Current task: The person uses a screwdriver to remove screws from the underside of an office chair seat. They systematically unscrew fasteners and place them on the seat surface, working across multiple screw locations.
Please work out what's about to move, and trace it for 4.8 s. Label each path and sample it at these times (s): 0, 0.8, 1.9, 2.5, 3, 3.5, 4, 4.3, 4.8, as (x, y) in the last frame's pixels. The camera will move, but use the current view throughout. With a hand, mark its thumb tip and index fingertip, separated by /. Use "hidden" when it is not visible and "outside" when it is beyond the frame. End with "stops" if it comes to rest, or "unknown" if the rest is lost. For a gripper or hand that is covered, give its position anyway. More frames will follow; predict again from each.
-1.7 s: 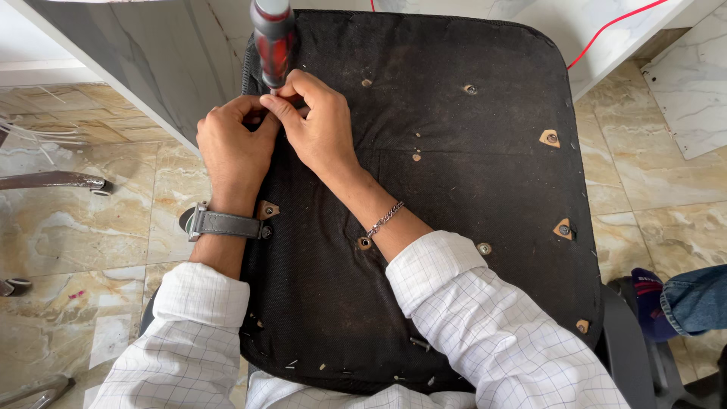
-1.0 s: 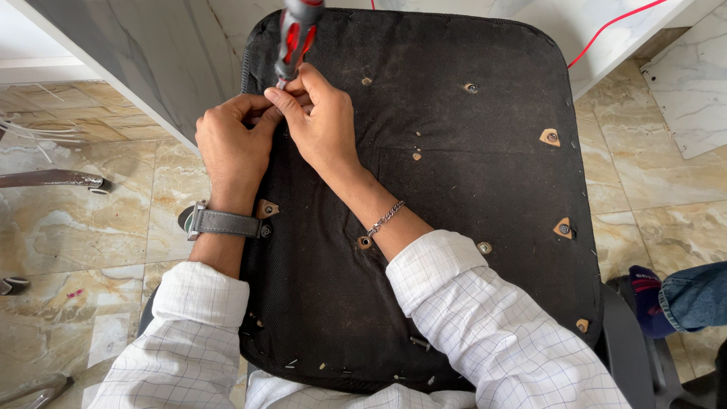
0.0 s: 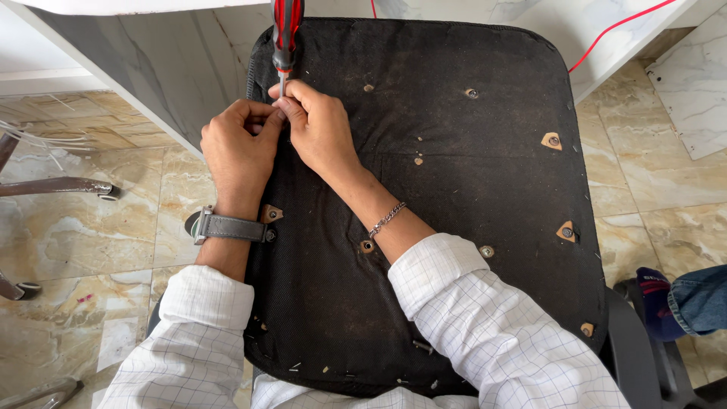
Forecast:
red and grey screwdriver: (285, 48) (284, 55) (284, 57) stops

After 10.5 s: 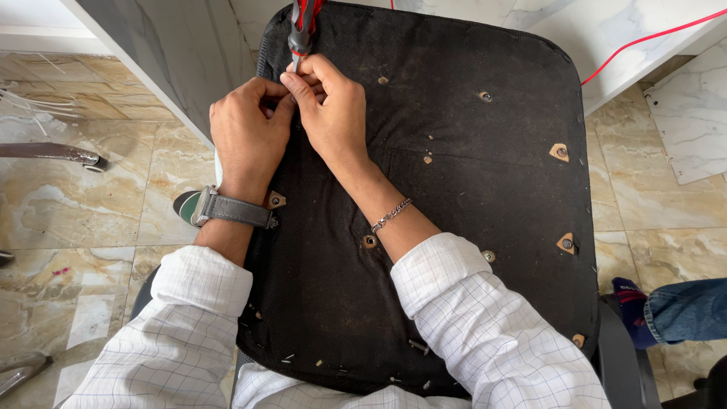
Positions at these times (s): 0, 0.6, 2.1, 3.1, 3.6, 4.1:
red and grey screwdriver: (300, 34) (290, 33) (306, 34) (302, 35) (313, 33) (313, 27)

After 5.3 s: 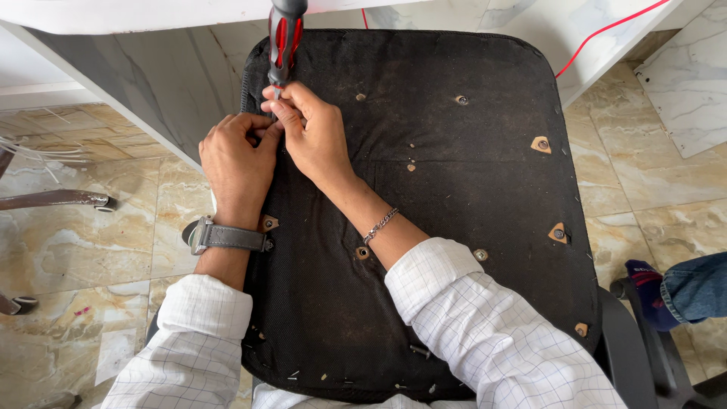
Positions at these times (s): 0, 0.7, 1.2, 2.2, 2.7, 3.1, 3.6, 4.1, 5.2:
red and grey screwdriver: (282, 59) (280, 58) (282, 59) (298, 63) (332, 73) (435, 152) (494, 208) (460, 197) (513, 195)
left hand: (278, 126)/(267, 124) (277, 127)/(267, 125) (276, 128)/(267, 128) (278, 128)/(268, 127) (325, 206)/(291, 156) (362, 283)/(341, 222) (369, 305)/(355, 231) (380, 264)/(377, 235) (359, 309)/(356, 247)
right hand: (271, 103)/(267, 97) (270, 102)/(266, 101) (270, 102)/(270, 100) (270, 102)/(277, 104) (298, 108)/(301, 104) (378, 194)/(378, 194) (437, 259)/(441, 252) (411, 249)/(417, 242) (440, 209)/(443, 203)

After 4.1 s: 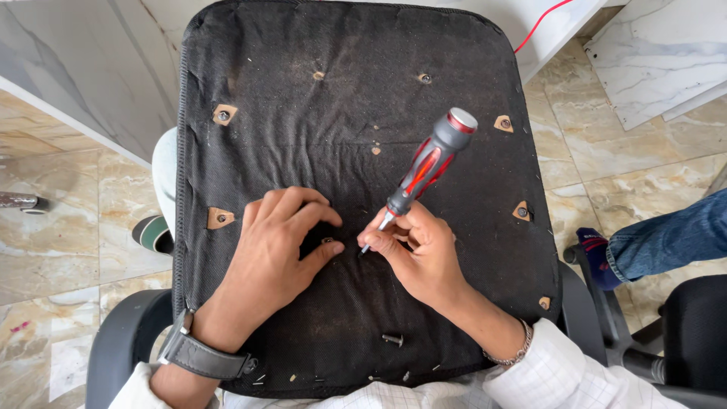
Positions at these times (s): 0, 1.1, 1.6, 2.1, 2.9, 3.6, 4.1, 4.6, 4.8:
red and grey screwdriver: (417, 182) (468, 179) (337, 207) (389, 224) (512, 209) (481, 263) (483, 172) (482, 182) (470, 179)
black office chair seat: (370, 193) (374, 191) (373, 194) (375, 195) (355, 193) (352, 185) (380, 173) stops
left hand: (338, 253)/(335, 223) (317, 301)/(312, 237) (263, 278)/(235, 233) (234, 282)/(185, 241) (378, 263)/(381, 214) (437, 247)/(439, 224) (427, 251)/(427, 233) (430, 245)/(432, 228) (428, 242)/(438, 224)
right hand: (369, 236)/(376, 228) (398, 195)/(400, 188) (323, 248)/(371, 228) (409, 217)/(424, 222) (513, 225)/(532, 187) (496, 225)/(504, 230) (457, 191)/(455, 211) (458, 203)/(454, 207) (460, 199)/(452, 191)

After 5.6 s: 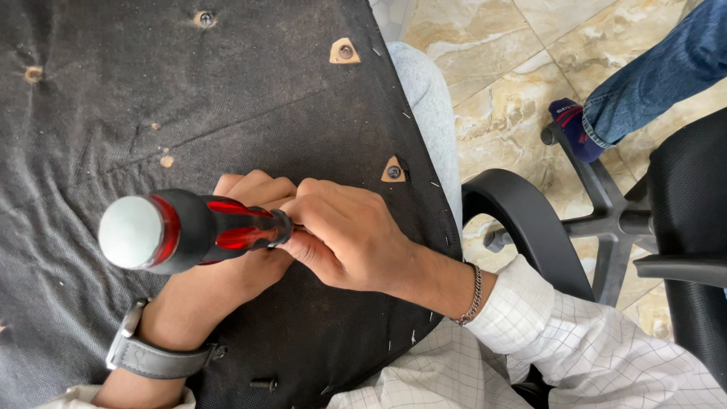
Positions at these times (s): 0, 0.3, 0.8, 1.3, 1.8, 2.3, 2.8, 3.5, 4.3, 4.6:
red and grey screwdriver: (210, 229) (264, 168) (208, 216) (244, 241) (296, 196) (287, 234) (277, 248) (302, 219) (311, 198) (327, 174)
left hand: (294, 237)/(297, 222) (289, 254)/(287, 228) (294, 240)/(287, 226) (303, 251)/(288, 232) (313, 250)/(301, 226) (308, 239)/(296, 224) (315, 241)/(301, 227) (320, 246)/(301, 221) (312, 249)/(297, 233) (311, 250)/(287, 237)
right hand: (271, 239)/(288, 222) (271, 242)/(290, 224) (269, 251)/(292, 231) (285, 250)/(289, 240) (295, 244)/(300, 233) (293, 252)/(304, 240) (294, 252)/(307, 238) (305, 246)/(311, 232) (300, 245)/(302, 228) (299, 237)/(303, 225)

